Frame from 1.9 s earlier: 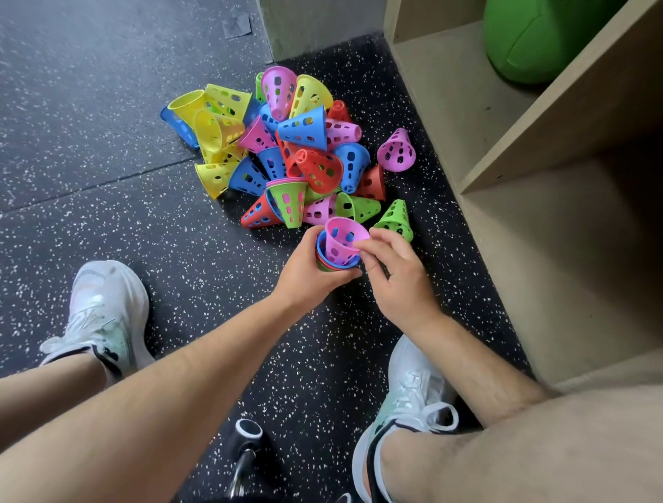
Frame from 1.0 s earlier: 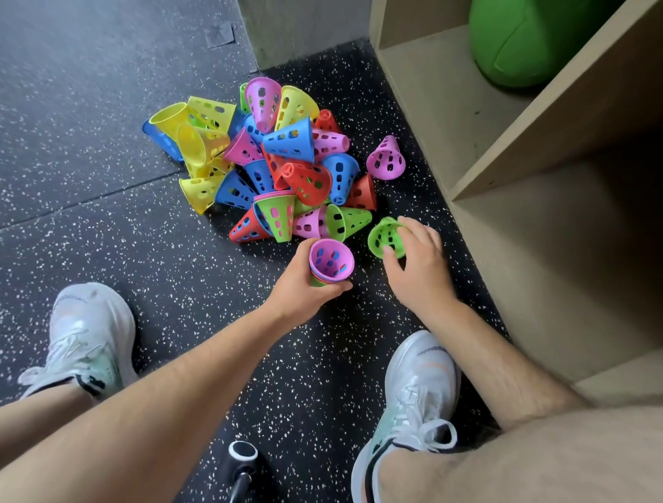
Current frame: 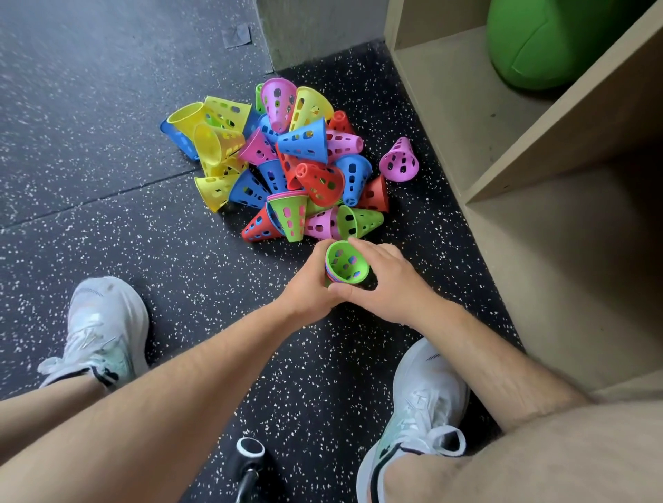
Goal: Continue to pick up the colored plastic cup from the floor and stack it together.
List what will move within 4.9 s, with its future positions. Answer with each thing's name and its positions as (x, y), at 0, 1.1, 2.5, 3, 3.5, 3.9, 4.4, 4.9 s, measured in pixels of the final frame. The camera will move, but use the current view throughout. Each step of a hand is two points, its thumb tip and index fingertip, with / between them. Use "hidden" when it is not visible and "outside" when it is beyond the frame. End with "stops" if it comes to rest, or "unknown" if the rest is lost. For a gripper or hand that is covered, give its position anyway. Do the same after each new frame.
green plastic cup: (358, 222) (387, 216) (350, 259) (348, 262) hidden hidden hidden hidden
red plastic cup: (375, 194) (375, 194) (372, 203) (360, 233) (348, 256) stops
blue plastic cup: (353, 177) (353, 177) (353, 177) (353, 177) (353, 177) (353, 177) (364, 210) (365, 212)
right hand: (335, 282)/(350, 234) (371, 236)/(400, 205) (389, 209)/(387, 212) (385, 232)/(380, 229) (359, 265)/(364, 256) (381, 222)/(392, 182) (374, 219)/(375, 187) (392, 219)/(386, 211)

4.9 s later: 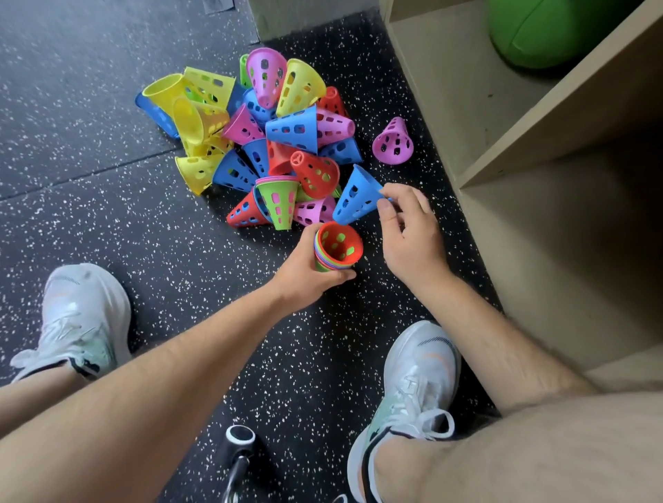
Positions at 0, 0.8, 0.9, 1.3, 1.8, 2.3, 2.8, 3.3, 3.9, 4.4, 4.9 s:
stack of colored plastic cups: (337, 250) (334, 245) (334, 245) (335, 246) (334, 246) (316, 241) (247, 231) (224, 163) (230, 162) (226, 169) (248, 204)
blue plastic cup: (358, 195) (336, 233) (337, 230) (339, 226) (336, 233) hidden hidden hidden hidden hidden hidden
pink plastic cup: (393, 142) (393, 142) (393, 142) (393, 140) (382, 180) (315, 234) (239, 226) (219, 149) (226, 147) hidden hidden
blue plastic cup: (294, 129) (294, 129) (294, 129) (294, 129) (294, 129) (294, 129) (294, 129) (293, 129) (237, 94) (229, 156) (254, 195)
left hand: (350, 275)/(334, 232) (348, 271)/(330, 231) (349, 271)/(331, 230) (347, 273)/(331, 232) (348, 272)/(330, 231) (334, 266)/(317, 223) (277, 261)/(246, 217) (259, 187)/(220, 150) (262, 181)/(226, 145) (263, 179)/(222, 155) (276, 221)/(239, 191)
right hand: (386, 203)/(380, 194) (362, 225)/(356, 210) (371, 204)/(368, 187) (397, 168)/(405, 141) (360, 194)/(392, 176) (304, 265)/(317, 220) (301, 224)/(300, 181) (303, 111)/(325, 120) (264, 83)/(258, 85) (240, 156)/(237, 147) (299, 191)/(315, 154)

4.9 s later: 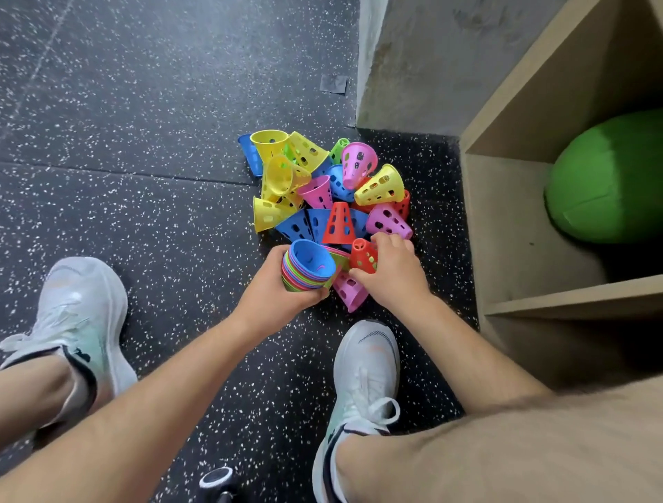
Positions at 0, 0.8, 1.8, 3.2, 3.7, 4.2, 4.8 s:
stack of colored plastic cups: (307, 269) (298, 266) (301, 261) (291, 273) (297, 296) (301, 310) (288, 309)
blue plastic cup: (312, 260) (300, 254) hidden hidden hidden hidden hidden
red plastic cup: (364, 256) (327, 245) (307, 252) hidden hidden hidden hidden
nested green and pink cups: (338, 262) (338, 262) (327, 270) (298, 253) (304, 287) (308, 301) (291, 297)
pink plastic cup: (351, 292) (351, 292) (351, 292) (351, 292) (351, 292) (340, 303) (312, 286)
left hand: (325, 293)/(303, 254) (322, 287)/(297, 249) (321, 284)/(296, 250) (313, 295)/(288, 263) (312, 322)/(292, 288) (314, 336)/(296, 301) (305, 334)/(286, 298)
right hand: (350, 270)/(373, 242) (344, 260)/(328, 214) (340, 263)/(333, 260) (314, 264)/(311, 256) (340, 302)/(337, 305) (346, 310)/(342, 296) (299, 296)/(310, 260)

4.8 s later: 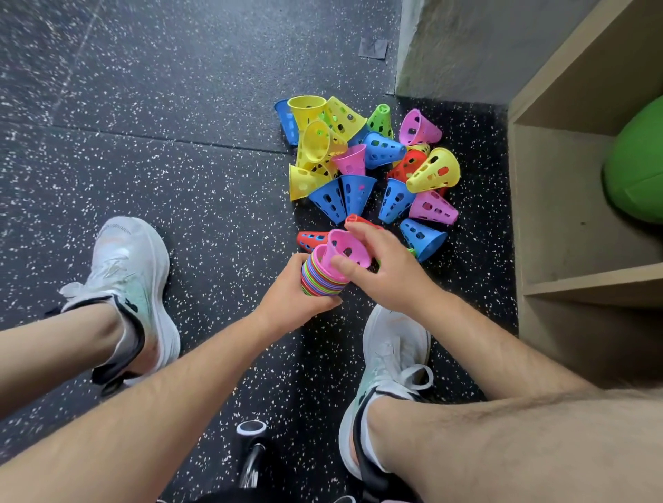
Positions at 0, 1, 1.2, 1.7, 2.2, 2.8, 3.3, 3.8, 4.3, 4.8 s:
stack of colored plastic cups: (322, 275) (291, 271) (295, 266) (315, 247) (328, 249) (332, 250) stops
pink plastic cup: (348, 251) (294, 261) (300, 257) hidden hidden hidden hidden hidden hidden hidden
nested red and blue cups: (312, 241) (315, 241) (311, 212) (316, 231) (331, 239) (336, 241) hidden hidden hidden hidden
red plastic cup: (357, 221) (357, 221) (357, 221) (357, 221) (365, 215) (379, 200) (340, 243) stops
green plastic cup: (411, 252) (411, 252) (411, 252) (411, 252) (411, 252) (411, 252) (411, 252) (382, 260) (381, 254) (401, 229)
left hand: (338, 300)/(320, 264) (301, 297)/(284, 264) (303, 293)/(288, 261) (334, 273)/(310, 239) (344, 272)/(325, 234) (343, 276)/(332, 236) (344, 281)/(334, 239) stops
right hand: (336, 259)/(346, 226) (317, 250)/(319, 247) (337, 224)/(335, 201) (334, 249)/(325, 241) (369, 240)/(365, 236) (363, 221)/(389, 197) (341, 263)/(344, 226) (388, 282)/(384, 291) (392, 281)/(379, 273) (378, 251)/(405, 226)

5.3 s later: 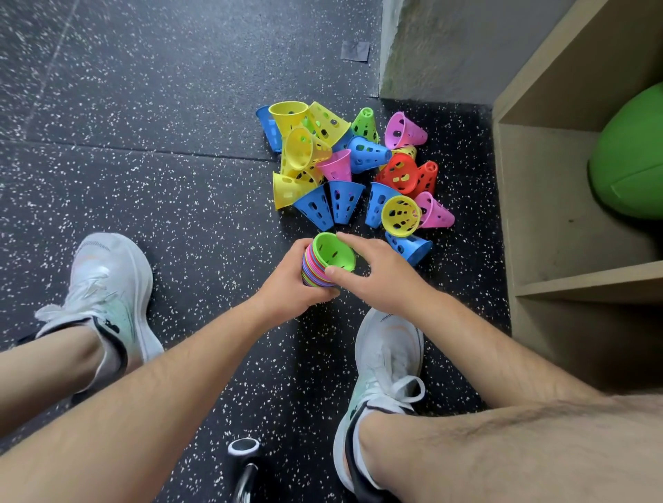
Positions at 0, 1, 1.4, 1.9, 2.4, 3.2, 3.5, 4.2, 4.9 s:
stack of colored plastic cups: (325, 263) (361, 241) (360, 245) (356, 242) (352, 240) (354, 241) (357, 239) stops
green plastic cup: (334, 252) (381, 224) (384, 231) hidden hidden hidden hidden hidden hidden
yellow plastic cup: (401, 216) (418, 196) (407, 195) (370, 228) (363, 229) hidden hidden hidden hidden
blue plastic cup: (410, 248) (410, 248) (410, 248) (410, 248) (393, 250) (376, 225) (374, 223) (371, 216) hidden
pink plastic cup: (434, 212) (434, 212) (434, 212) (434, 212) (434, 212) (434, 212) (434, 212) (430, 204) (370, 223)
left hand: (335, 292)/(324, 249) (370, 271)/(360, 227) (370, 276)/(360, 229) (367, 272)/(358, 228) (360, 271)/(349, 227) (362, 271)/(352, 227) (364, 270)/(354, 224) (363, 268)/(353, 221) (370, 268)/(360, 223)
right hand: (329, 270)/(338, 231) (393, 215)/(420, 198) (390, 205)/(418, 182) (360, 246)/(370, 207) (388, 272)/(385, 258) (355, 248)/(365, 205) (396, 213)/(400, 204) (404, 214)/(439, 199) (365, 229)/(369, 202)

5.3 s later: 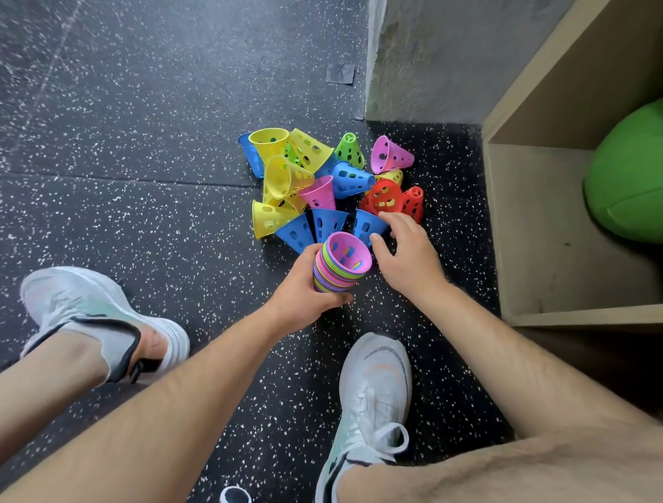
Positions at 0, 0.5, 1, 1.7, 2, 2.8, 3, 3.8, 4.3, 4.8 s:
stack of colored plastic cups: (340, 264) (336, 263) (326, 259) (327, 255) (330, 257) (332, 258) (336, 259) (339, 256) (336, 255) (329, 255)
pink plastic cup: (347, 254) (341, 251) (326, 246) hidden hidden hidden hidden hidden hidden hidden
blue plastic cup: (369, 226) (364, 236) (330, 225) (328, 240) (332, 242) hidden hidden hidden hidden hidden
red plastic cup: (383, 198) (383, 198) (383, 198) (362, 219) (378, 217) (343, 242) (345, 243) (348, 242) (344, 239) hidden
red plastic cup: (412, 203) (412, 203) (412, 203) (412, 203) (412, 203) (412, 203) (412, 203) (402, 232) (400, 207) (336, 237)
left hand: (351, 298)/(336, 251) (347, 297)/(332, 251) (341, 287)/(321, 245) (341, 287)/(322, 246) (342, 288)/(325, 245) (344, 291)/(329, 248) (347, 291)/(331, 248) (348, 290)/(333, 249) (347, 287)/(331, 246) (342, 288)/(326, 246)
right hand: (375, 237)/(380, 217) (384, 234)/(379, 235) (362, 227)/(358, 222) (365, 241)/(368, 220) (361, 234)/(382, 211) (334, 254)/(333, 222) (344, 244)/(345, 215) (397, 228)/(412, 213) (397, 211)/(408, 219) (345, 246)/(345, 231)

